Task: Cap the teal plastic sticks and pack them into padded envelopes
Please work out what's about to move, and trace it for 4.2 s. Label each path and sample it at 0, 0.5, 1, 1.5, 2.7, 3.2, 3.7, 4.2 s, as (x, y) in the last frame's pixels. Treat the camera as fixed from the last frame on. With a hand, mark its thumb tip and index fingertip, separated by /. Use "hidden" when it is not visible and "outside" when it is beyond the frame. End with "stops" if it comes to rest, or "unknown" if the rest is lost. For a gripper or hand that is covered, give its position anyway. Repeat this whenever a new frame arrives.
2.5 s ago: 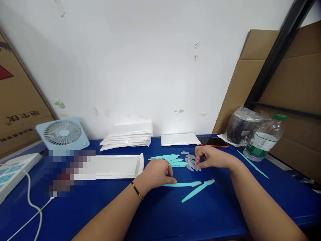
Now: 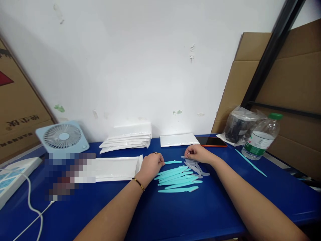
left hand: (163, 164)/(163, 164) (162, 162)/(162, 163) (164, 161)/(163, 159) (166, 167)/(165, 168) (172, 168)/(170, 169) (166, 168)/(165, 169) (171, 165)/(169, 164) (170, 169)/(168, 168)
right hand: (186, 156)/(186, 158) (185, 158)/(183, 159) (183, 156)/(181, 157) (188, 160)/(185, 160) (186, 162)/(186, 161) (187, 164)/(187, 163) (187, 156)/(187, 157) (189, 164)/(189, 164)

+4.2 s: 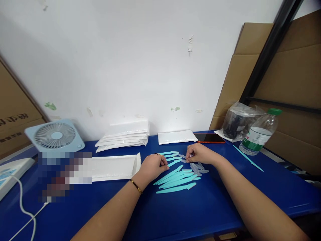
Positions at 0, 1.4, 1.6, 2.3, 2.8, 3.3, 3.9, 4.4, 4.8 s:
left hand: (168, 167)/(166, 166) (167, 164)/(166, 165) (169, 163)/(168, 161) (169, 167)/(167, 169) (167, 163)/(167, 161) (174, 171)/(172, 171) (173, 169)/(176, 168) (175, 171)/(173, 174) (169, 162)/(168, 165)
right hand: (187, 162)/(187, 161) (180, 163)/(179, 160) (183, 159)/(182, 157) (186, 166)/(185, 164) (184, 160)/(181, 159) (193, 163)/(190, 163) (186, 161)/(184, 161) (201, 165)/(199, 165) (190, 158)/(188, 159)

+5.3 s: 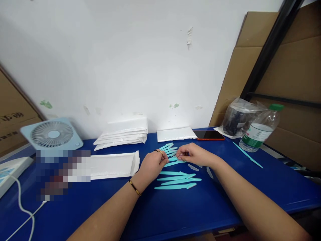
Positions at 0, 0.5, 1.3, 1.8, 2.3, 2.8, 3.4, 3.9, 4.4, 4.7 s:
teal plastic stick: (175, 187) (175, 187) (175, 187) (175, 187) (175, 187) (175, 187) (175, 187) (175, 187) (178, 184) (176, 173)
teal plastic stick: (180, 181) (180, 181) (180, 181) (180, 181) (180, 181) (180, 181) (181, 175) (175, 159) hidden hidden
teal plastic stick: (176, 177) (176, 177) (176, 177) (178, 173) (170, 151) (170, 153) hidden hidden hidden hidden
clear plastic cap: (210, 173) (210, 173) (210, 173) (210, 173) (210, 173) (210, 173) (210, 173) (210, 173) (210, 173) (193, 170)
clear plastic cap: hidden hidden (198, 161) (198, 161) (198, 161) (198, 161) (189, 154) (183, 159) hidden hidden
clear plastic cap: hidden hidden hidden (186, 152) (185, 145) (179, 150) hidden hidden hidden hidden
left hand: (167, 160)/(167, 161) (171, 172)/(168, 173) (169, 161)/(167, 158) (170, 174)/(171, 172) (161, 158)/(164, 160) (161, 156)/(164, 157) (170, 172)/(170, 174) (165, 160)/(164, 162) (177, 189)/(174, 179) (166, 175)/(168, 177)
right hand: (180, 158)/(178, 158) (193, 168)/(193, 165) (187, 159)/(186, 156) (189, 151)/(186, 149) (188, 144)/(190, 141) (184, 150)/(184, 146) (192, 157)/(193, 155) (189, 160)/(188, 158) (211, 174)/(211, 169) (200, 171)/(196, 169)

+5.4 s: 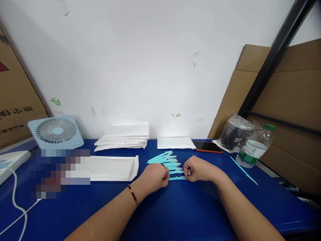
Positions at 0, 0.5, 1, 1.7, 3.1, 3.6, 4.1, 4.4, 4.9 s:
white padded envelope: (102, 169) (102, 169) (102, 169) (102, 169) (102, 169) (102, 169) (102, 169) (109, 170) (143, 166)
bunch of teal plastic sticks: (166, 162) (170, 164) (179, 183) hidden hidden hidden hidden hidden (207, 215)
left hand: (164, 178)/(166, 181) (170, 177)/(162, 156) (169, 175)/(168, 169) (182, 180)/(184, 171) (166, 212)/(164, 209) (166, 204)/(161, 198) (125, 204)/(143, 159) (95, 190)/(118, 159) (132, 182)/(140, 165)
right hand: (191, 179)/(188, 179) (183, 180)/(175, 152) (180, 174)/(173, 169) (179, 203)/(161, 181) (184, 216)/(180, 204) (180, 206)/(175, 197) (182, 223)/(189, 216) (183, 206)/(189, 199) (195, 173)/(192, 168)

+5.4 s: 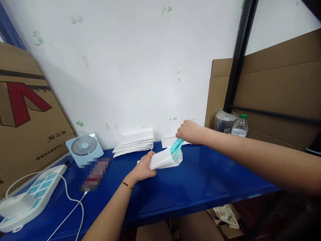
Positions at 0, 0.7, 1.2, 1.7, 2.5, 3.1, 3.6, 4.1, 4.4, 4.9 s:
white padded envelope: (161, 160) (165, 153) (167, 143) (172, 182) (152, 149) (134, 134) stops
white padded envelope: (170, 142) (170, 142) (170, 142) (170, 142) (170, 142) (171, 141) (175, 145) (162, 169) (159, 152) (158, 148)
left hand: (155, 171)/(157, 161) (171, 164)/(167, 147) (164, 148)/(166, 144) (174, 220)/(185, 209) (153, 197)/(154, 188) unknown
right hand: (185, 135)/(185, 139) (180, 139)/(164, 132) (174, 133)/(174, 133) (189, 197)/(193, 202) (151, 125)/(155, 126) (173, 139)/(167, 135) (178, 143)/(176, 143) (180, 158)/(174, 165) (183, 155)/(175, 156) (177, 154)/(178, 159)

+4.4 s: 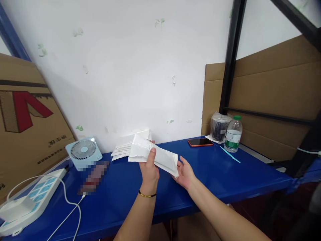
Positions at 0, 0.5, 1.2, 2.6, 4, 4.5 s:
white padded envelope: (153, 154) (151, 150) (139, 158) (138, 167) (130, 169) (135, 181)
bunch of teal plastic sticks: hidden (177, 167) (179, 166) (181, 163) (175, 166) (170, 165)
left hand: (153, 149)/(147, 142) (152, 144)/(144, 136) (121, 152)/(125, 147) (126, 162)/(127, 155) (122, 164)/(114, 166) (140, 192)/(143, 186)
right hand: (179, 157)/(171, 158) (173, 156)/(174, 161) (182, 150)/(184, 156) (162, 176)/(157, 174) (183, 177)/(174, 158) (175, 169)/(171, 160)

